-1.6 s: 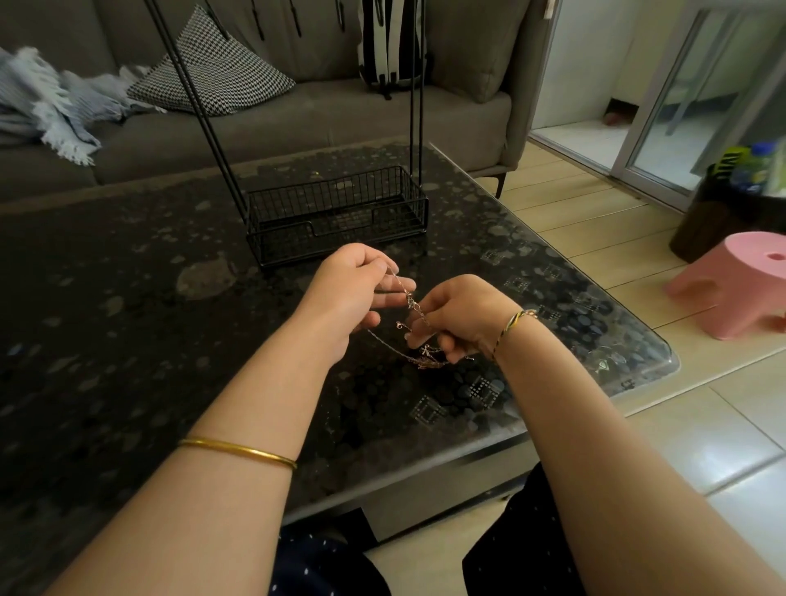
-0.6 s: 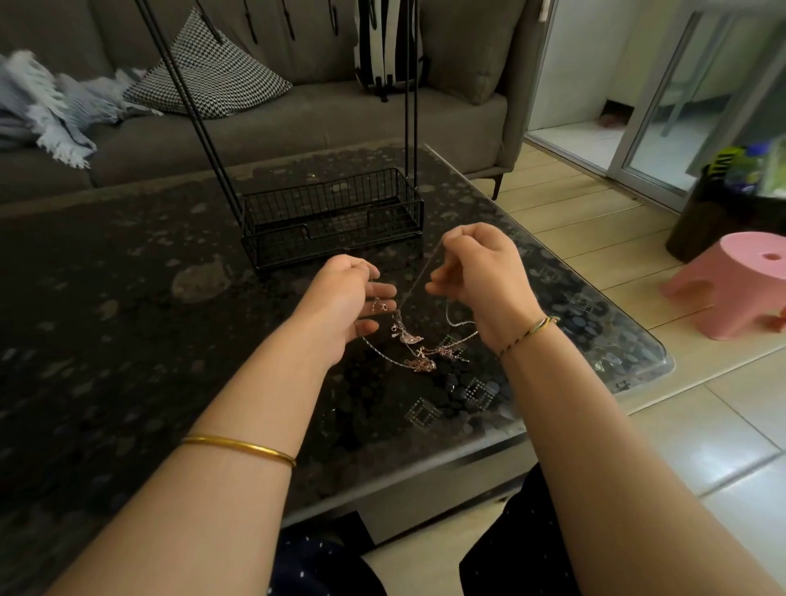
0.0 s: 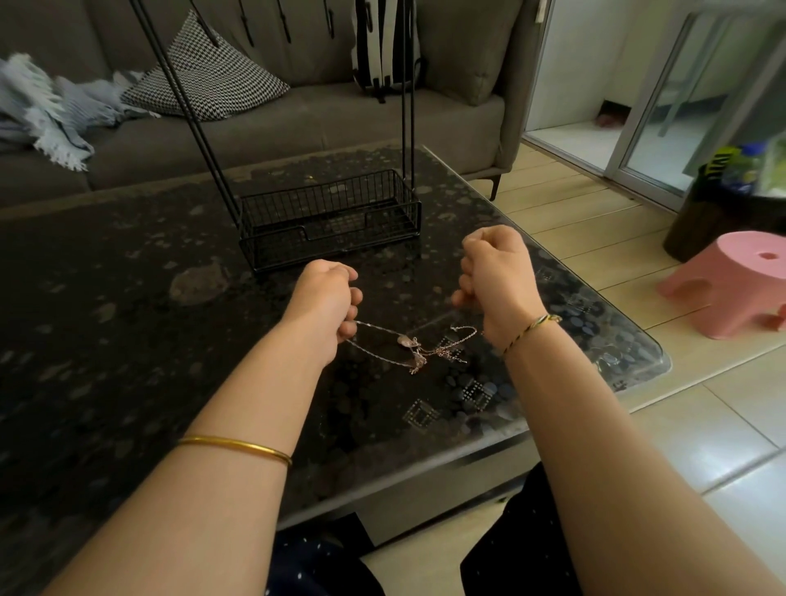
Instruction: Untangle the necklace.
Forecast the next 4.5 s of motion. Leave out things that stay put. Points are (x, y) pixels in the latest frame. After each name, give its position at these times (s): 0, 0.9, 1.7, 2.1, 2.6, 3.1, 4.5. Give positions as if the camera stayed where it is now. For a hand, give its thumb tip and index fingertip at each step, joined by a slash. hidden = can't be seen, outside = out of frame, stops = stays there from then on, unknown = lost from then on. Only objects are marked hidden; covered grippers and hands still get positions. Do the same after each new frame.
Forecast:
silver necklace with oval pendant: (430, 334) (435, 294) (429, 311) (425, 309) (415, 309) (401, 297) (396, 284)
rose-gold charm necklace: (405, 356) (400, 328) (395, 349) stops
left hand: (340, 274)/(359, 273) (349, 303)/(359, 311) (387, 317)/(395, 295) (427, 302)/(429, 293) (411, 275)/(418, 280) (395, 263)/(406, 264) (385, 256)/(395, 254)
right hand: (471, 242)/(463, 241) (462, 259)/(460, 266) (447, 262)/(443, 271) (432, 256)/(427, 268) (437, 258)/(431, 265) (420, 262)/(414, 271) (418, 264)/(410, 271)

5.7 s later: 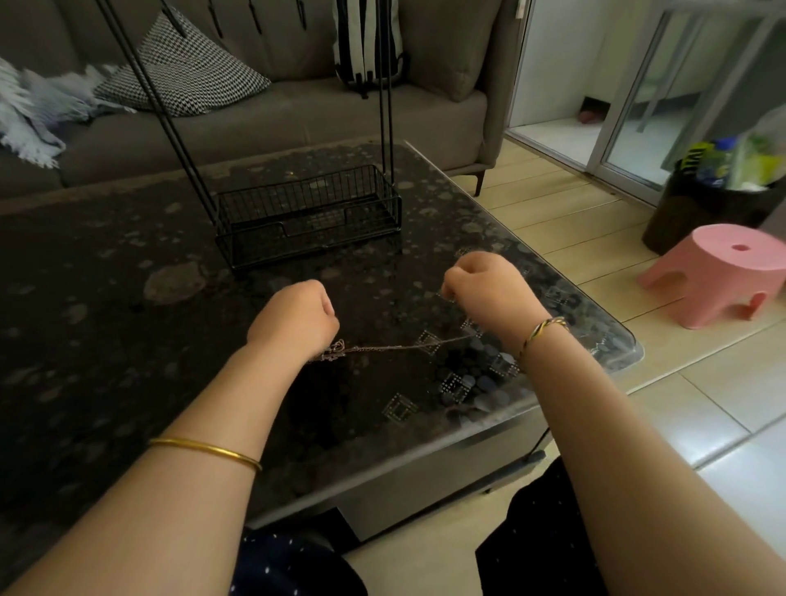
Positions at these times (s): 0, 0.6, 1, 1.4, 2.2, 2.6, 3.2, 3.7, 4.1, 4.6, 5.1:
silver necklace with oval pendant: (411, 345) (379, 354) (389, 334) (401, 291) (409, 321) (407, 308) (396, 323) (384, 268) (406, 268) (429, 294) (416, 317)
rose-gold charm necklace: (332, 351) (343, 356) (333, 357) (347, 353) (347, 339) (349, 343) (345, 336) (350, 345) (350, 357) (350, 348) (350, 348)
left hand: (327, 314)/(334, 314) (349, 344)/(350, 340) (340, 317)/(351, 319) (388, 312)/(400, 308) (373, 288)/(385, 289) (367, 288)/(373, 290) (354, 270)/(368, 277) (358, 270)/(369, 283) (356, 294)/(366, 306) (380, 306)/(391, 285) (395, 299)/(403, 300)
right hand: (448, 273)/(440, 291) (401, 341)/(406, 338) (415, 302)/(435, 315) (411, 259)/(425, 278) (388, 301)/(382, 302) (389, 278)/(389, 288) (374, 281)/(377, 297) (403, 237)/(398, 256) (431, 234)/(420, 253) (417, 265)/(411, 289) (399, 279)/(392, 299)

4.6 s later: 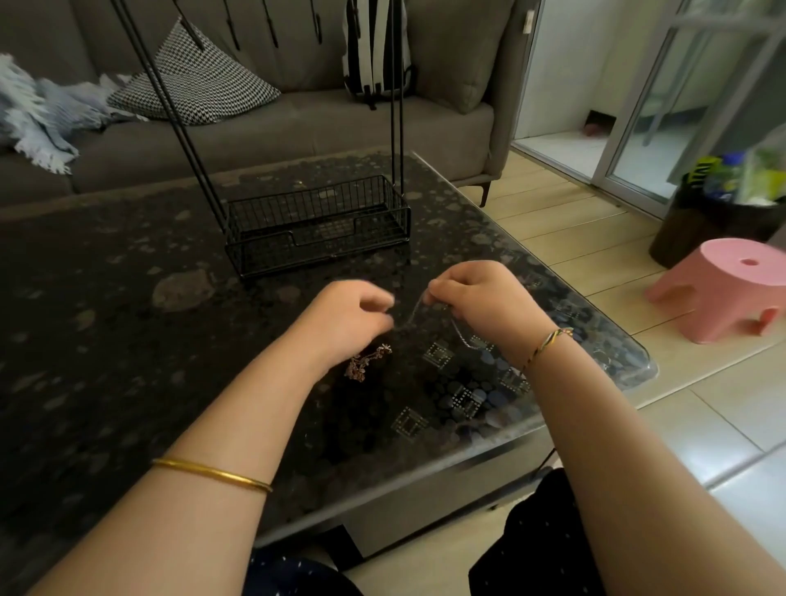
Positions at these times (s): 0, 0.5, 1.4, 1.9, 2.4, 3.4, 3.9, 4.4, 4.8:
silver necklace with oval pendant: (440, 307) (426, 330) (409, 312) (407, 331) (397, 334) (395, 317) (399, 292) (400, 275) (441, 331)
left hand: (390, 317)/(401, 297) (406, 311)/(414, 312) (395, 287)/(413, 283) (404, 291)/(408, 293) (395, 292)/(403, 295) (384, 262)/(391, 264) (351, 219)/(365, 221) (326, 163)/(338, 162) (430, 233)/(440, 232)
right hand: (428, 277)/(422, 302) (410, 291)/(403, 311) (410, 268)/(404, 280) (407, 266)/(400, 282) (402, 270)/(410, 292) (413, 253)/(423, 284) (432, 273)/(433, 303) (446, 321)/(475, 346) (457, 243)/(424, 256)

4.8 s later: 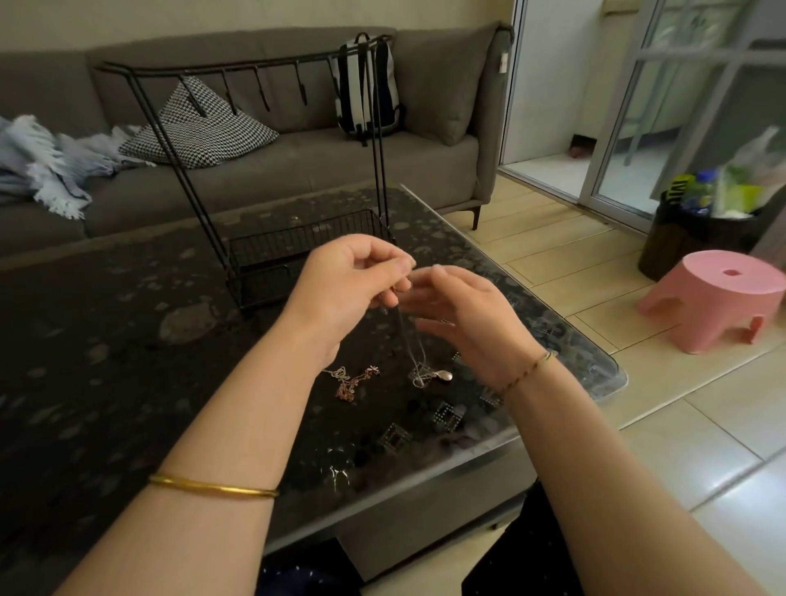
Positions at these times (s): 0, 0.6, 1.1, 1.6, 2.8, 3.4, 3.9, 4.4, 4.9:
silver necklace with oval pendant: (416, 350) (420, 369) (419, 361) (419, 362) (419, 364) (418, 366) (396, 370) (395, 379) (395, 380)
left hand: (402, 264)/(410, 263) (388, 289)/(395, 289) (355, 317)/(377, 318) (371, 298)/(384, 299) (384, 305)/(389, 307) (381, 309)/(386, 308) (378, 304)/(384, 309) stops
right hand: (429, 271)/(401, 284) (390, 302)/(384, 320) (388, 299)/(377, 314) (388, 299)/(376, 311) (384, 304)/(380, 325) (390, 309)/(388, 333) (382, 303)/(374, 291) (378, 306)/(377, 301) (381, 307)/(375, 307)

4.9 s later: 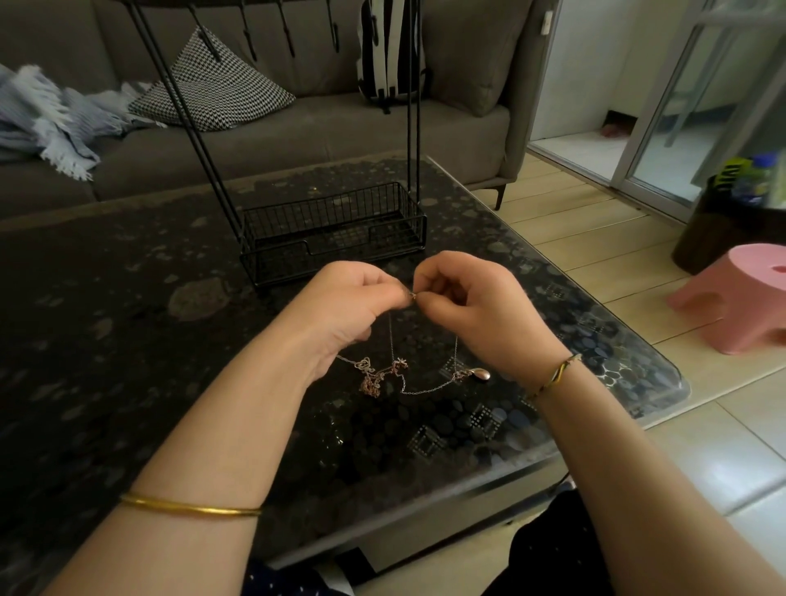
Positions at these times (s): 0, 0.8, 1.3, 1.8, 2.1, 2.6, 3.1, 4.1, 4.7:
silver necklace with oval pendant: (432, 381) (430, 380) (432, 381) (429, 381) (421, 374) (434, 376) (442, 365) (435, 367) (457, 301)
left hand: (411, 297)/(416, 301) (412, 273)/(424, 278) (415, 278)/(427, 282) (418, 276)/(428, 281) (390, 265)/(418, 257) (388, 274)/(413, 267) (396, 281)/(405, 261) (389, 270)/(402, 247) (376, 165)/(402, 189)
right hand: (418, 296)/(412, 295) (417, 284)/(419, 297) (420, 288)/(423, 304) (422, 293)/(426, 302) (423, 276)/(425, 288) (421, 275)/(416, 287) (418, 281)/(420, 291) (413, 284)/(412, 293) (398, 186)/(406, 198)

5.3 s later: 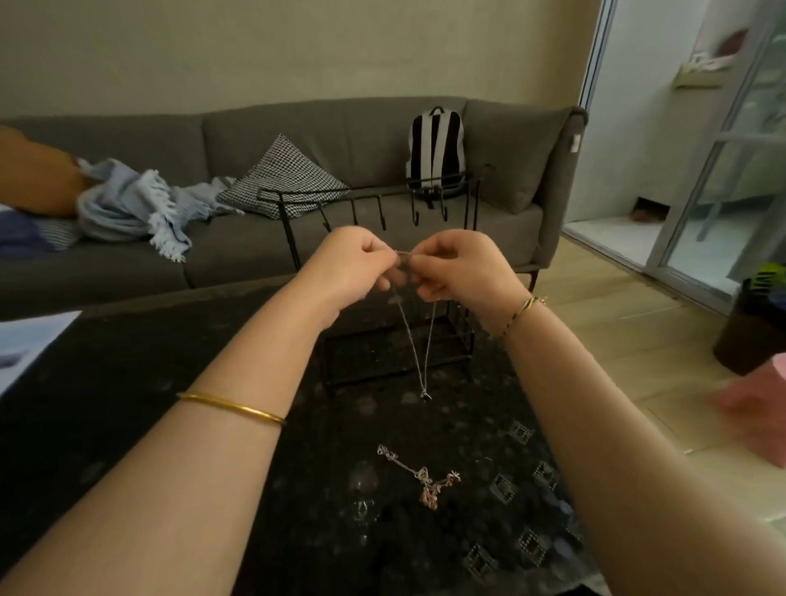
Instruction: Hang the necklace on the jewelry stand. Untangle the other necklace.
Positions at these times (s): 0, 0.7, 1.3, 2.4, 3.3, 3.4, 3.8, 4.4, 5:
silver necklace with oval pendant: (419, 334) (328, 287) (344, 300) (335, 286) stops
rose-gold charm necklace: (426, 482) (426, 482) (426, 482) (426, 482) (454, 462) (459, 450) (449, 446) (452, 451) (452, 471)
left hand: (393, 251)/(402, 262) (313, 216)/(320, 217) (325, 240)/(327, 240) (384, 420)/(388, 403) (435, 461)/(439, 469) (432, 446)/(439, 450) (418, 434)/(420, 433) (424, 491)/(417, 479) (471, 462)/(484, 456)
right hand: (412, 258)/(408, 262) (341, 221)/(334, 232) (342, 245)/(339, 246) (446, 421)/(434, 414) (482, 437)/(479, 456) (499, 426)/(494, 434) (526, 416)/(520, 421) (516, 417)/(510, 402) (480, 412)/(467, 407)

